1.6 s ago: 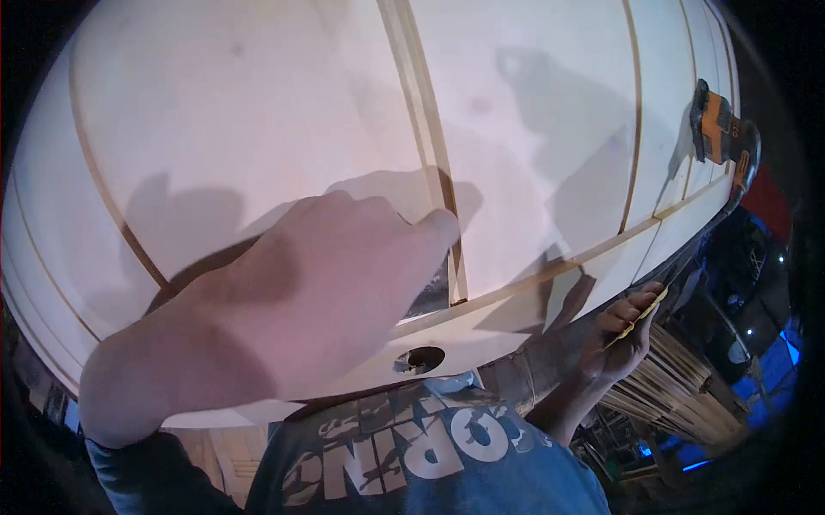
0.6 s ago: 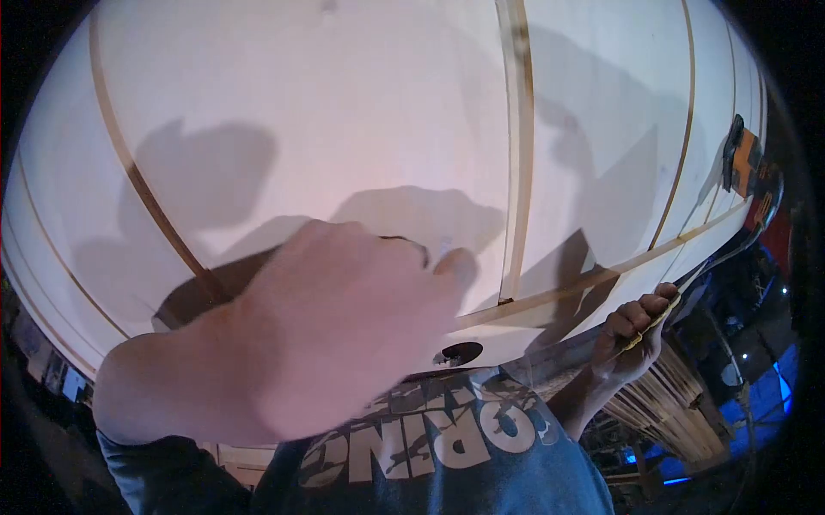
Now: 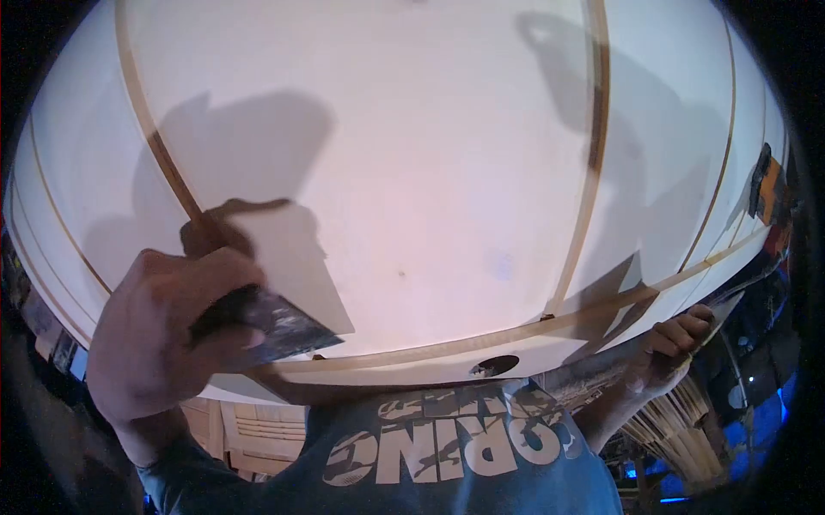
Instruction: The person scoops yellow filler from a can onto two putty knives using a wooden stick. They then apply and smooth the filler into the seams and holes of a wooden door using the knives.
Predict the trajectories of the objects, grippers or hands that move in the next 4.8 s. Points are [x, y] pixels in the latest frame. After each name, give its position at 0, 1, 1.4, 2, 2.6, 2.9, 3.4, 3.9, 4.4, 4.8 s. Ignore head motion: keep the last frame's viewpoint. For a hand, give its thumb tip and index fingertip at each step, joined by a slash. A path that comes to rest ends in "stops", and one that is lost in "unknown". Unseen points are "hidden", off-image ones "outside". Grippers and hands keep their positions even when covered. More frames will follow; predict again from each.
rectangular metal putty knife: [264, 324] [433, 391] [502, 381] [534, 338] [544, 333] [569, 323] [592, 302] hidden hidden hidden
metal putty knife with yellow filler blob: [706, 328] [617, 290] [602, 313] [669, 275] [666, 294] [669, 293] [661, 300] [646, 321] [633, 330] [631, 331]
left hand: [251, 340]/[257, 298] [393, 439]/[465, 418] [479, 419]/[547, 393] [530, 380]/[560, 328] [550, 378]/[567, 323] [565, 367]/[582, 325] [602, 352]/[600, 324] [668, 304]/[660, 291] [673, 305]/[660, 295] [671, 302]/[658, 285]
right hand: [700, 342]/[709, 313] [661, 305]/[649, 272] [643, 318]/[631, 288] [691, 291]/[689, 263] [682, 309]/[690, 288] [687, 314]/[691, 281] [678, 318]/[686, 289] [669, 339]/[665, 314] [651, 348]/[649, 323] [648, 349]/[646, 322]

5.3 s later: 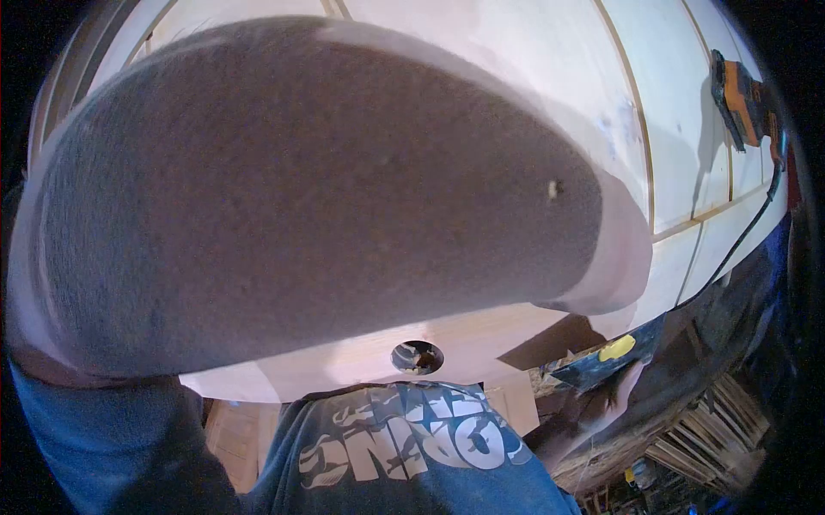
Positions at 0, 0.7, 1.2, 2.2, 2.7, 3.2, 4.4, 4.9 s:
rectangular metal putty knife: hidden hidden [462, 334] [424, 288] hidden hidden [406, 272] [385, 280]
metal putty knife with yellow filler blob: [614, 355] [612, 352] [566, 292] [619, 310] [618, 304] [621, 305] [625, 331] [634, 328]
left hand: [515, 270]/[507, 248] [483, 247]/[486, 207] [431, 384]/[499, 362] [410, 314]/[448, 290] [425, 368]/[453, 302] [438, 345]/[471, 311] [441, 354]/[438, 329] [430, 371]/[429, 328]
right hand: [636, 374]/[636, 345] [640, 363]/[636, 335] [620, 300]/[600, 263] [652, 331]/[645, 293] [645, 328]/[647, 290] [606, 332]/[652, 304] [621, 348]/[652, 323] [624, 343]/[661, 321]

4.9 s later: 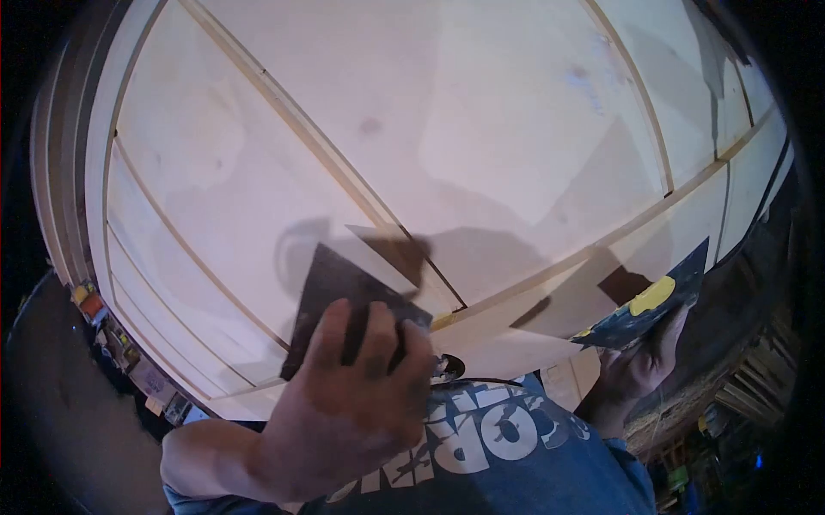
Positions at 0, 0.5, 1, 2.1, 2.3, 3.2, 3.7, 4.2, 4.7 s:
rectangular metal putty knife: [351, 318] [370, 310] [371, 320] [356, 361] [323, 448] [317, 444] [323, 387] [321, 399] [325, 400]
metal putty knife with yellow filler blob: [651, 303] [652, 303] [652, 302] [532, 367] [523, 380] [497, 360] [454, 367] [467, 335] [491, 267]
left hand: [405, 391]/[400, 352] [413, 392]/[416, 353] [410, 393]/[411, 351] [366, 399]/[378, 367] [354, 470]/[381, 466] [353, 471]/[356, 458] [332, 402]/[340, 396] [351, 423]/[375, 397] [326, 419]/[330, 393]
right hand: [639, 323]/[684, 290] [638, 324]/[686, 292] [624, 325]/[685, 287] [605, 376]/[584, 329] [589, 399]/[577, 354] [567, 380]/[548, 329] [545, 374]/[509, 322] [536, 354]/[519, 303] [562, 262]/[531, 223]

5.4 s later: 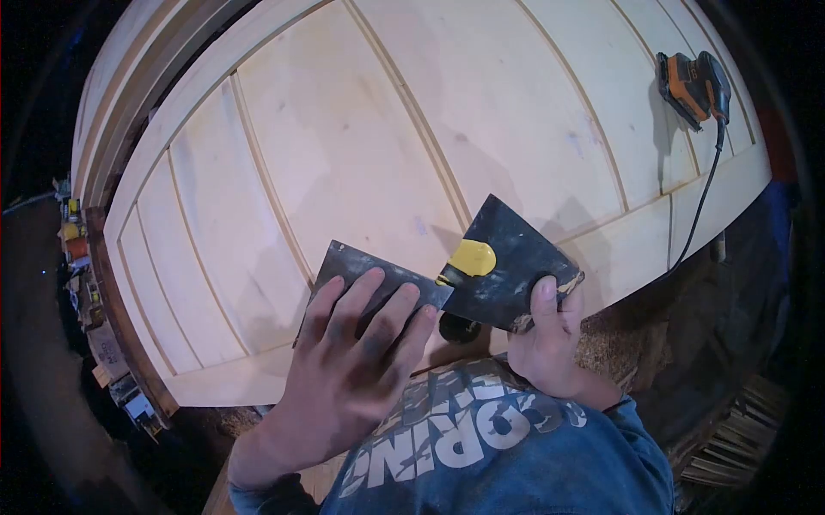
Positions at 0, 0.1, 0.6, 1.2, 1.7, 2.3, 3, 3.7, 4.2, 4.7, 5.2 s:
rectangular metal putty knife: [367, 309] [370, 314] [368, 302] [395, 301] [407, 287] [408, 251] [348, 278] [420, 290] [435, 284] [419, 249] [363, 270]
metal putty knife with yellow filler blob: [504, 268] [507, 267] [570, 227] [599, 245] [598, 254] [589, 247] [595, 249] [538, 237] [527, 248] [604, 271] [590, 262]
left hand: [391, 357]/[422, 319] [394, 361]/[417, 320] [358, 338]/[375, 293] [417, 334]/[424, 291] [427, 319]/[436, 283] [443, 295]/[444, 280] [372, 321]/[378, 311] [400, 338]/[415, 299] [418, 333]/[445, 296] [438, 297]/[446, 275] [374, 342]/[372, 335]
right hand: [550, 278]/[534, 250] [552, 278]/[535, 252] [606, 231]/[589, 216] [630, 258]/[612, 224] [591, 275]/[617, 244] [605, 258]/[616, 232] [625, 261]/[616, 237] [589, 231]/[555, 206] [578, 249]/[549, 224] [634, 284]/[622, 256] [625, 271]/[608, 243]

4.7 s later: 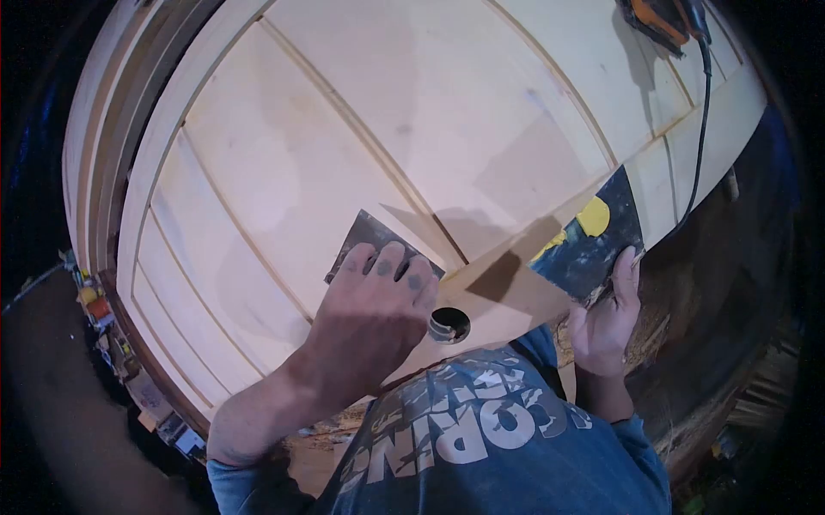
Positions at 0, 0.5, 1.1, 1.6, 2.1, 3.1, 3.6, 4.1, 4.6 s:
rectangular metal putty knife: [380, 260] [339, 287] [370, 287] [309, 315] [346, 313] [383, 324] [355, 270] [305, 299] [346, 294]
metal putty knife with yellow filler blob: [597, 241] [579, 232] [459, 229] [471, 253] [538, 213] [572, 220] [566, 218] [562, 211] [451, 235]
left hand: [409, 305]/[414, 280] [361, 356]/[360, 349] [362, 336]/[377, 286] [351, 366]/[374, 323] [344, 359]/[358, 308] [370, 331]/[404, 303] [393, 324]/[390, 308] [336, 347]/[341, 333] [357, 343]/[365, 299]
right hand: [634, 251]/[616, 220] [621, 237]/[597, 207] [517, 217]/[478, 201] [526, 256]/[502, 229] [579, 214]/[560, 195] [605, 226]/[595, 201] [604, 223]/[587, 196] [603, 215]/[581, 190] [503, 216]/[466, 201]

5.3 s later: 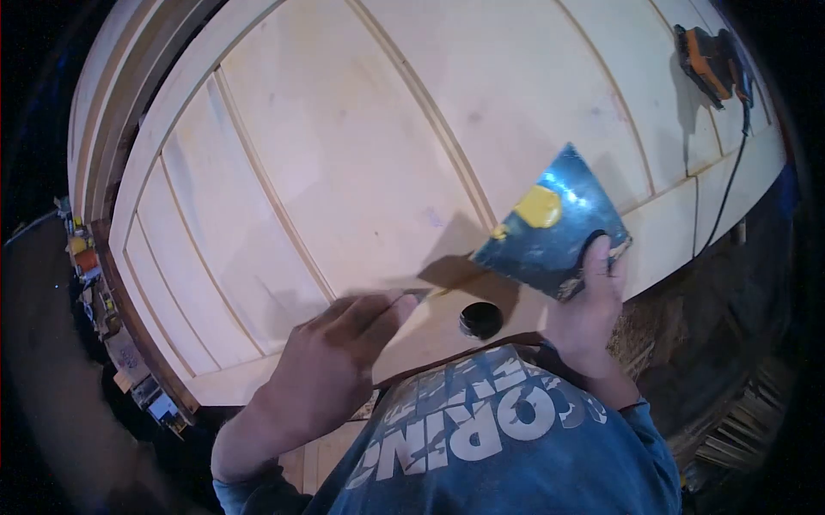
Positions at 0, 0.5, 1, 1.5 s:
rectangular metal putty knife: [380, 305] [391, 308] [406, 310] [398, 250]
metal putty knife with yellow filler blob: [556, 228] [595, 240] stops
left hand: [372, 353]/[406, 303] [404, 348]/[416, 300] [392, 315]/[428, 298] [444, 301]/[442, 289]
right hand: [594, 247]/[584, 220] [630, 249]/[616, 223] [628, 246]/[615, 221] [622, 251]/[619, 226]

